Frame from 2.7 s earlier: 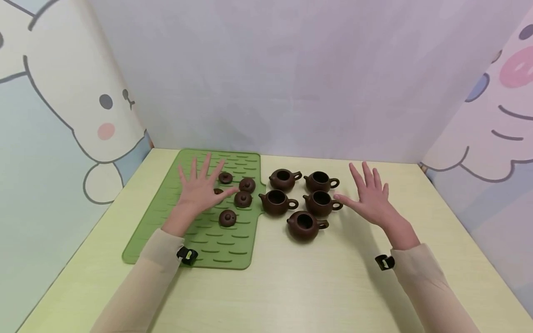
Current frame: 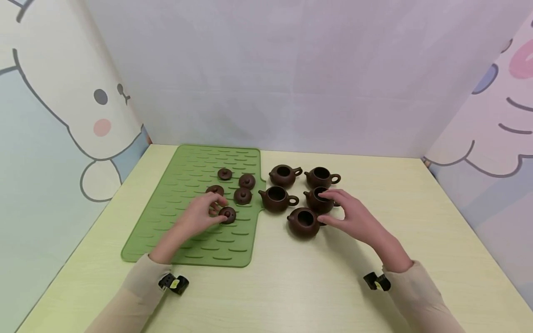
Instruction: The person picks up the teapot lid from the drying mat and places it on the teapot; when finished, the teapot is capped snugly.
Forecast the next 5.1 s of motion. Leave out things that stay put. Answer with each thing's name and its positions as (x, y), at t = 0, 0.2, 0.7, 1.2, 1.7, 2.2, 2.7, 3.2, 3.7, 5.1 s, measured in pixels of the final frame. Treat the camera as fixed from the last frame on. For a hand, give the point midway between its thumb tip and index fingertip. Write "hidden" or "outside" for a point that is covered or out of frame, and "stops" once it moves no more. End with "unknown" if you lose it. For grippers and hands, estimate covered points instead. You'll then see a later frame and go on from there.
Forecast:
brown clay teapot lid: (227, 216) (227, 216) (228, 216) (229, 216) (235, 213) (247, 210) (262, 209) (279, 209) (294, 212) (304, 221)
left hand: (225, 214) (225, 216) (226, 216) (226, 215) (232, 212) (245, 209) (260, 208) (277, 208) (295, 211) (306, 219)
right hand: (321, 209) (319, 210) (314, 217) (318, 221) stops

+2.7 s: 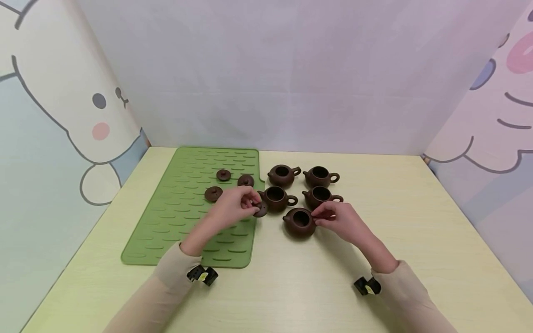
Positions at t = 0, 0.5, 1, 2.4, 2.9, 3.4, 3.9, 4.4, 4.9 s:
brown clay teapot lid: (260, 209) (277, 209) (292, 212) (303, 221) stops
left hand: (259, 209) (275, 208) (293, 210) (304, 218) (303, 217) (302, 216) (290, 203) (273, 192) (260, 189)
right hand: (316, 222) (316, 222) (316, 222) (316, 222) (316, 222) (317, 222) (320, 214) (332, 206) (342, 200)

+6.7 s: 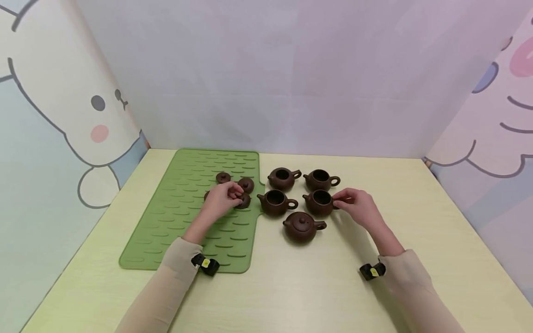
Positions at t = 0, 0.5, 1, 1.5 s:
brown clay teapot lid: (242, 201) (242, 200) (244, 191) (250, 188)
left hand: (241, 199) (240, 196) (240, 187) (247, 183)

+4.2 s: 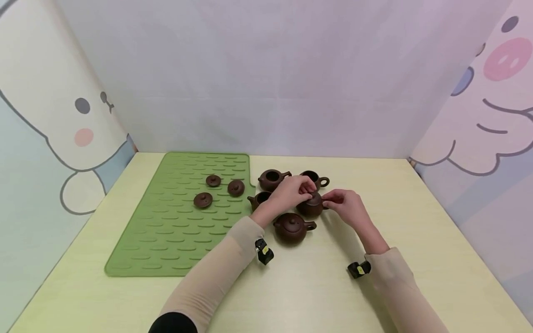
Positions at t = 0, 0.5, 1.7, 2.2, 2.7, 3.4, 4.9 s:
brown clay teapot lid: (203, 200) (203, 200) (203, 200) (203, 200) (203, 200) (204, 199) (244, 192)
left hand: (314, 194) (300, 188) (238, 180) (215, 186) (203, 190) (201, 193) (244, 188)
right hand: (325, 202) (327, 195) (298, 195) (290, 199) (285, 202) stops

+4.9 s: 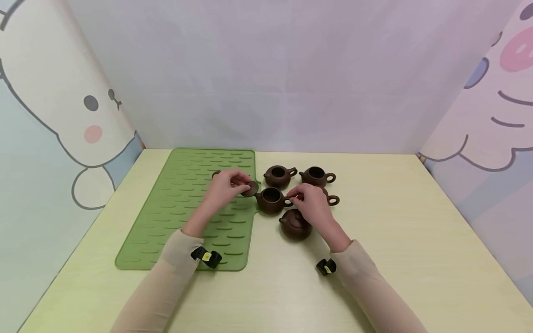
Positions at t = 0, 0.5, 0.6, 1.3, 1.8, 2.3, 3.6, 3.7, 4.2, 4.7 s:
brown clay teapot lid: (249, 189) (266, 191) (269, 192) stops
left hand: (249, 185) (266, 187) (269, 188) (274, 192) (268, 187) (258, 179) (241, 182) stops
right hand: (290, 199) (290, 199) (290, 199) (289, 199) (294, 195) (304, 186) (331, 172) (331, 172) (329, 178) (329, 180)

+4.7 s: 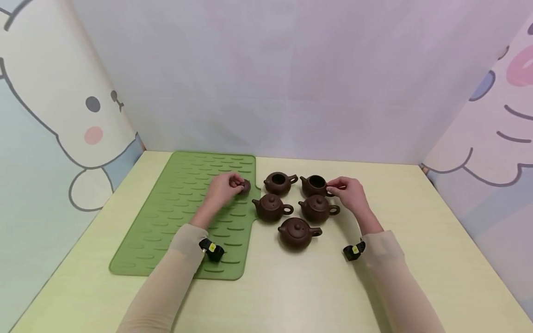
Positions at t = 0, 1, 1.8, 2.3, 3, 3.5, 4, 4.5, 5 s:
brown clay teapot lid: (243, 187) (281, 175) (315, 178) (318, 182) stops
left hand: (242, 186) (280, 173) (316, 175) (319, 179) (318, 180) (300, 170) (282, 168) (261, 168) (242, 170)

